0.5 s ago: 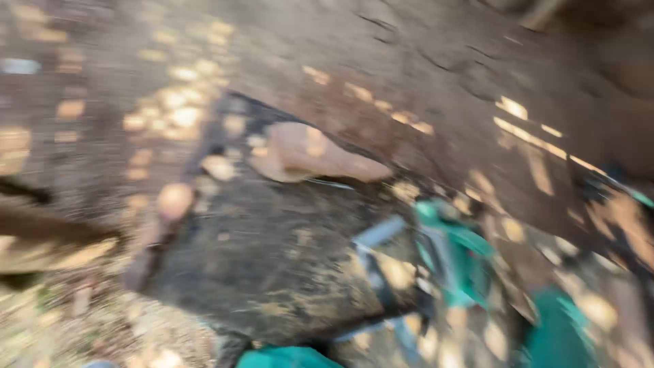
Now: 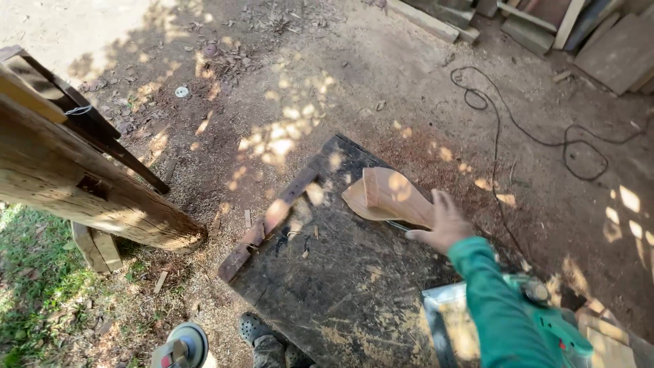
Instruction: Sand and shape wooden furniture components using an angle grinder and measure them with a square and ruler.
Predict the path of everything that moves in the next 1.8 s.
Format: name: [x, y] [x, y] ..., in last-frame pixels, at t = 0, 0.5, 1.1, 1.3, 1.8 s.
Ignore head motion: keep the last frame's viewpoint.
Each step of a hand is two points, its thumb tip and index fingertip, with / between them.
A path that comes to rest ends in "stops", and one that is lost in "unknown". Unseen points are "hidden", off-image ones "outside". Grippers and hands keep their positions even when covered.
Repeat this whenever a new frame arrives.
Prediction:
green angle grinder: hidden outside [208, 339] stops
curved wooden furniture leg: [401, 199] [349, 240] [292, 282] [292, 315] [269, 343]
right hand: [409, 235]/[438, 192] [348, 273]/[373, 237] [298, 321]/[315, 275] [295, 321]/[297, 321] [275, 329]/[273, 352]

